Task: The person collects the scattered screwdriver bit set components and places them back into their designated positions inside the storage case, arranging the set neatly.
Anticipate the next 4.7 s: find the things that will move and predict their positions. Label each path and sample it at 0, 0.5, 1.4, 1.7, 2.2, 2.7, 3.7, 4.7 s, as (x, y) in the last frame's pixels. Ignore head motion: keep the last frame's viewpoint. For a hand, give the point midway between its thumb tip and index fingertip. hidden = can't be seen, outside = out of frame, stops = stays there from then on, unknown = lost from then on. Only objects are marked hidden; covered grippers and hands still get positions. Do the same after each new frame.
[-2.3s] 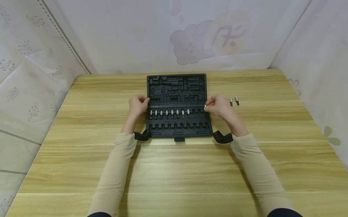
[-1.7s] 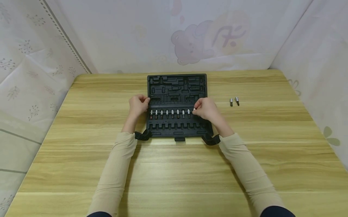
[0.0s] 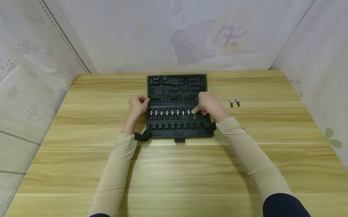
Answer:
black-tipped silver socket bit: (238, 102) (238, 102) (238, 102) (238, 102) (238, 102) (238, 102) (239, 104) (220, 109)
right hand: (203, 113) (204, 110) (219, 102) (226, 100) (239, 97) (247, 98) (246, 104) (227, 108)

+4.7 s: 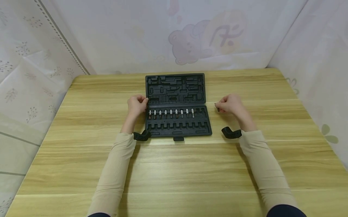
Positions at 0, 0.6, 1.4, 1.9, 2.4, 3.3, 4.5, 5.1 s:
black-tipped silver socket bit: (217, 108) (205, 110) (198, 113) stops
right hand: (224, 107) (212, 109) (206, 113) (207, 111) (205, 111) (207, 112) (223, 102) (234, 99)

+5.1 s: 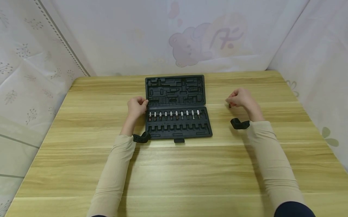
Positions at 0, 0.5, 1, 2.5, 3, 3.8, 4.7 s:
black-tipped silver socket bit: (229, 104) (230, 104) (230, 105) (220, 109) (214, 110) (205, 111) (203, 113)
right hand: (234, 100) (238, 102) (238, 103) (228, 108) (223, 109) (213, 110) (211, 111)

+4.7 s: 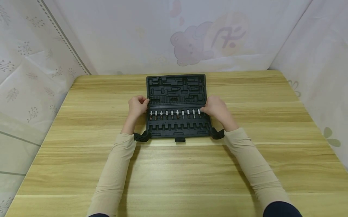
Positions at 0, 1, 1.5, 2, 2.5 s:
left hand: (154, 101) (154, 100) (153, 90) stops
right hand: (212, 110) (215, 109) (213, 91) (212, 86) (213, 86)

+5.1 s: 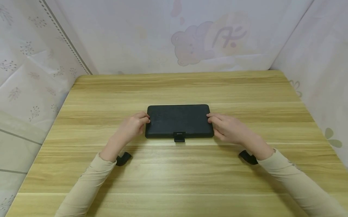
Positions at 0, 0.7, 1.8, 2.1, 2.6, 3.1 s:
left hand: (152, 123) (152, 122) (184, 133) stops
right hand: (218, 125) (189, 134) (189, 131) stops

